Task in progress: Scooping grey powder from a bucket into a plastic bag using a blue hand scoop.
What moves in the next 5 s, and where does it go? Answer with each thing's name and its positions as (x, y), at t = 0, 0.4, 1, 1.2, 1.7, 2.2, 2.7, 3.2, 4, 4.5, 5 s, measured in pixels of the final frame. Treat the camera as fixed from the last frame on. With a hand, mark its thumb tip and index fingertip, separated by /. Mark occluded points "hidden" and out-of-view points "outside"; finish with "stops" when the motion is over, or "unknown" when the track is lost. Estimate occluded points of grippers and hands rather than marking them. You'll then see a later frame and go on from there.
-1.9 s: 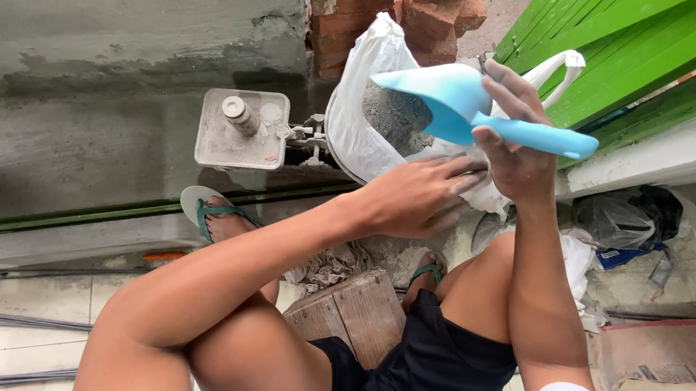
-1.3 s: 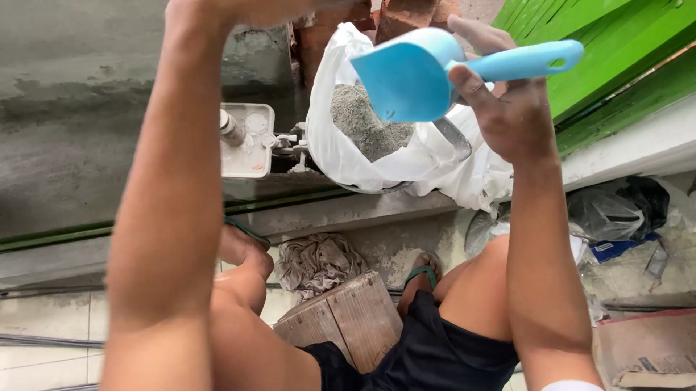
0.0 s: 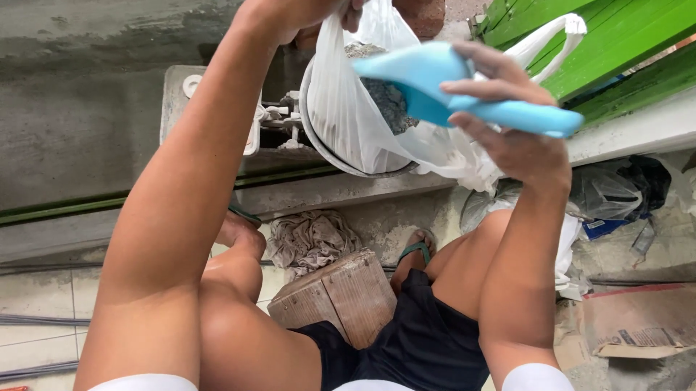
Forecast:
blue plastic hand scoop: (451, 92) (550, 63) (688, 144) (607, 171) (478, 142) (480, 143) (481, 143) (483, 143) (504, 128) (474, 130) (493, 132)
crumpled white plastic bag: (478, 157) (478, 157) (549, 145) (569, 142) (597, 134) (515, 122) (493, 137) (535, 135) (557, 139) (564, 101) (550, 124)
right hand: (451, 118)/(449, 89) (617, 73)/(622, 50) outside (631, 176)/(631, 158) (469, 144)/(473, 123) (464, 129)/(452, 130) (466, 152)/(456, 150) (474, 135)/(476, 123) (498, 145)/(493, 126) (467, 143)/(461, 124) (499, 123)/(491, 113)

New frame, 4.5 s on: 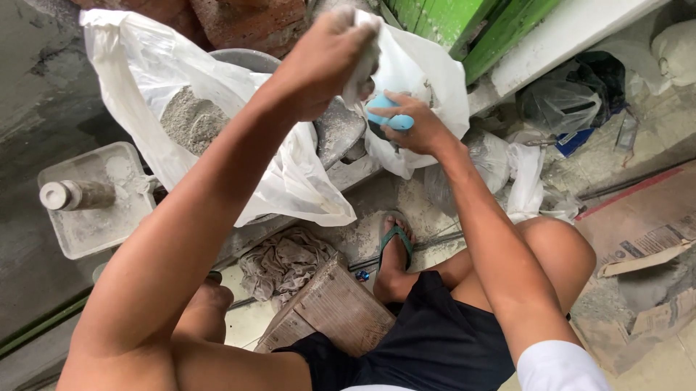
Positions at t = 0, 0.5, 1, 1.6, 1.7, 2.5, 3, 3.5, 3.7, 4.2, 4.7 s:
blue plastic hand scoop: (386, 113) (404, 110) (413, 124) (441, 110) (453, 101) (511, 34) (373, 66) (326, 108) (281, 127) (195, 161) (192, 168)
white plastic bag of grey powder: (196, 125) (196, 125) (196, 125) (196, 125) (196, 125) (196, 125) (231, 163) (173, 201) (151, 215) (189, 187) (198, 178)
crumpled white plastic bag: (411, 98) (415, 122) (400, 127) (399, 120) (400, 126) (365, 166) stops
left hand: (377, 23)/(375, 41) (390, 76)/(382, 86) (382, 75)/(374, 85) (361, 11)/(357, 10) (362, 8)/(355, 8) (317, 81)/(304, 60) (310, 232)/(306, 194) (297, 252)/(299, 236) (294, 262)/(294, 245) (171, 144)/(114, 92) (159, 133)/(162, 121)
right hand: (385, 130)/(370, 112) (405, 100)/(396, 88) (392, 117)/(387, 104) (478, 116)/(464, 101) (502, 114)/(487, 98) (601, 68)/(561, 29) (465, 67)/(423, 24) (377, 80)/(352, 54) (298, 110)/(290, 75) (191, 179)/(162, 136) (195, 193)/(156, 149)

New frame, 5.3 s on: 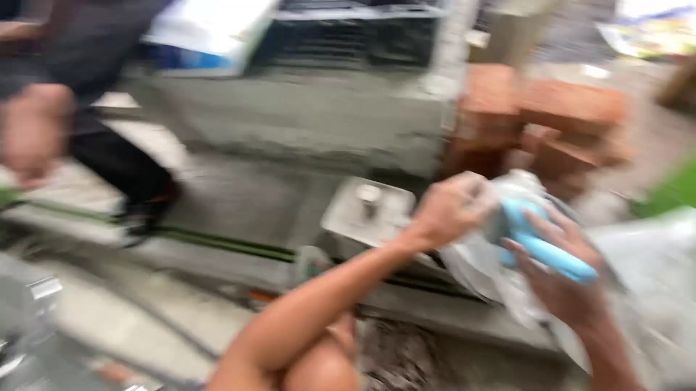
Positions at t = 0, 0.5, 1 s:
blue plastic hand scoop: (533, 237) (542, 233) (559, 237)
white plastic bag of grey powder: (498, 248) (524, 232) (517, 225)
left hand: (501, 201)/(495, 195) (479, 171)/(480, 181) (481, 167)/(475, 164)
right hand: (518, 248)/(518, 230) (542, 247)/(539, 220) (564, 261)/(551, 242)

